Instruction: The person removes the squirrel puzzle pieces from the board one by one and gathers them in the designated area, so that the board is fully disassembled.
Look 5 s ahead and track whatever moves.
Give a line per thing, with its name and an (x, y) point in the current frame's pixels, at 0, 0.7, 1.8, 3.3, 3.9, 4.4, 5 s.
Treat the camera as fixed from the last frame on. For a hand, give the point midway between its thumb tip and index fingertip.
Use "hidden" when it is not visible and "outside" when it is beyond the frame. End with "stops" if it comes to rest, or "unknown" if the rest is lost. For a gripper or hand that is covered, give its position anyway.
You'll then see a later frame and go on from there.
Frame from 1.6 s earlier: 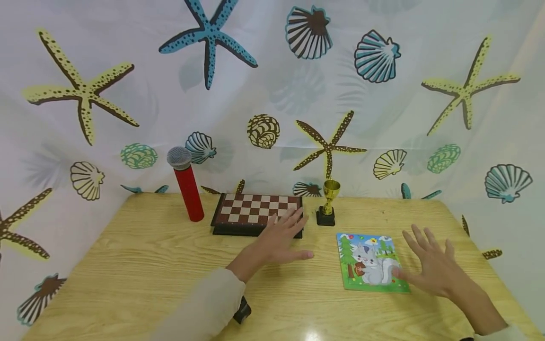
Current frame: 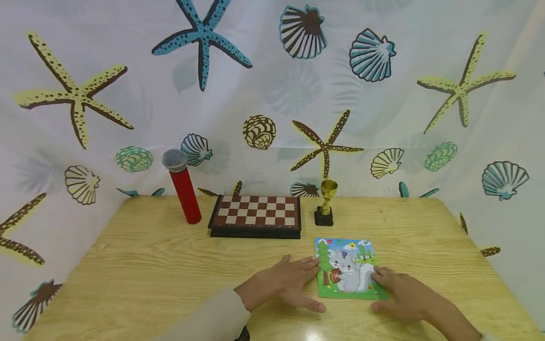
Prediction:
squirrel puzzle board: (350, 268) (316, 271) (279, 274) stops
puzzle piece with small trees: (363, 251) (330, 253) (298, 256) (297, 255) (296, 255) (311, 250) (355, 246)
puzzle piece with blue sky: (345, 247) (312, 250) (279, 252) stops
puzzle piece with treetop: (326, 250) (294, 254) (260, 256) stops
puzzle piece with squirrel tail: (366, 270) (333, 272) (299, 275) stops
puzzle piece with squirrel face: (347, 266) (313, 269) (279, 272) hidden hidden hidden hidden
puzzle piece with tree and acorn: (329, 267) (295, 271) (260, 274) hidden hidden hidden hidden
left hand: (304, 272) (273, 279) (247, 274) (275, 274) unknown
right hand: (346, 278) (317, 281) (290, 265) (281, 242) (282, 241) (297, 234) (334, 231)

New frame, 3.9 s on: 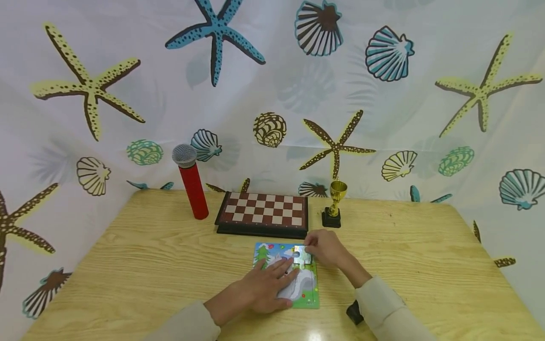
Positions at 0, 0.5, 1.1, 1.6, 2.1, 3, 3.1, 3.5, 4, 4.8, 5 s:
puzzle piece with small trees: (302, 256) (318, 251) (364, 249) (384, 254) stops
puzzle piece with blue sky: (285, 252) (285, 252) (285, 252) (285, 252) (285, 252) (285, 252) (285, 252) (285, 252) (284, 252) (286, 251) (298, 248)
right hand: (289, 240) (304, 234) (342, 233) (359, 238) (359, 236) (294, 234) (288, 235) (276, 243) (274, 242) (279, 238) (289, 236)

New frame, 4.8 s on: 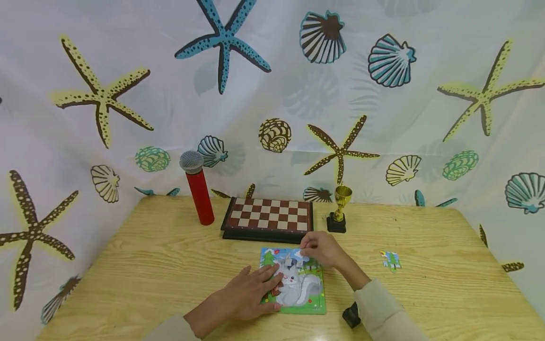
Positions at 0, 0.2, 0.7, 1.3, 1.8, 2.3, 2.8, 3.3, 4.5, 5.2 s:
puzzle piece with blue sky: (292, 256) (304, 253) (337, 250) (362, 254) (367, 257) stops
puzzle piece with treetop: (271, 258) (271, 258) (271, 258) (271, 258) (271, 258) (271, 258) (271, 258) (271, 258) (273, 258) (303, 256)
right hand: (285, 242) (295, 240) (322, 237) (343, 241) (348, 242) (326, 241) (293, 243) (273, 247) (266, 242) (293, 240)

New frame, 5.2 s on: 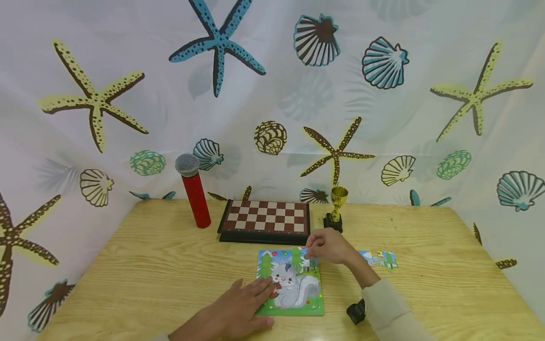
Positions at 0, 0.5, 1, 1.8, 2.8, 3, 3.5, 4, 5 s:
puzzle piece with treetop: (301, 258) (325, 253) (339, 256) hidden (344, 255) stops
puzzle piece with squirrel tail: (309, 282) (309, 282) (309, 282) (309, 282) (309, 282) (308, 283) (308, 281) (323, 274) (381, 277)
right hand: (290, 241) (312, 236) (323, 240) (307, 249) (293, 263) (293, 261) (294, 260) (310, 255) (360, 256)

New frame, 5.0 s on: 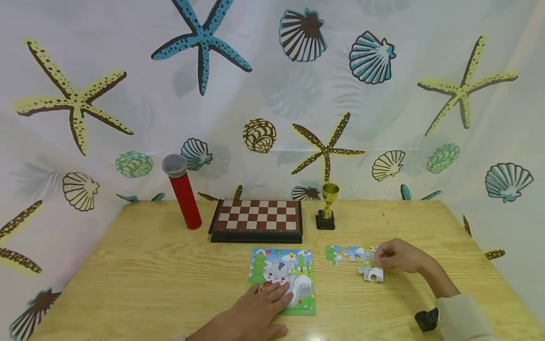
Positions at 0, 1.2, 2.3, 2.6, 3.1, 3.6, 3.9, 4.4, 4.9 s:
puzzle piece with squirrel tail: (373, 273) (391, 278) stops
puzzle piece with squirrel face: (281, 277) (281, 277) (281, 277) (281, 277) (282, 278) (281, 277) (282, 277) (301, 273) (339, 270)
left hand: (277, 298) (278, 298) (261, 298) unknown
right hand: (352, 253) (352, 254) (275, 257) (271, 260) (271, 261) (271, 258) (271, 258) (290, 251) (323, 249)

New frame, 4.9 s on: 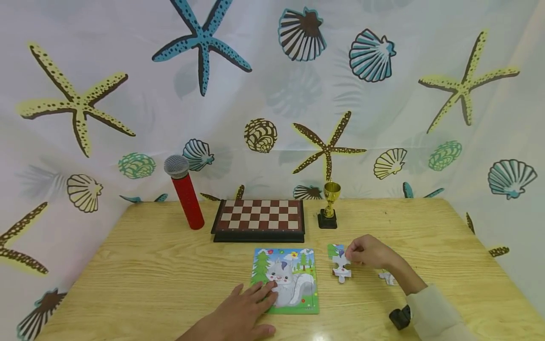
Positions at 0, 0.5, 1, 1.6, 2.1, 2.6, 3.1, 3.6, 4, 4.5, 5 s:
puzzle piece with squirrel face: (341, 269) (361, 272) (365, 275) stops
puzzle piece with tree and acorn: (263, 277) (263, 277) (263, 277) (263, 277) (263, 277) (263, 277) (264, 278) (265, 277) (265, 276) (278, 273) (324, 267)
right hand: (326, 248) (341, 253) (344, 254) (310, 251) (272, 256) (258, 263) (259, 259) (260, 260) (259, 260) (272, 254) (310, 248)

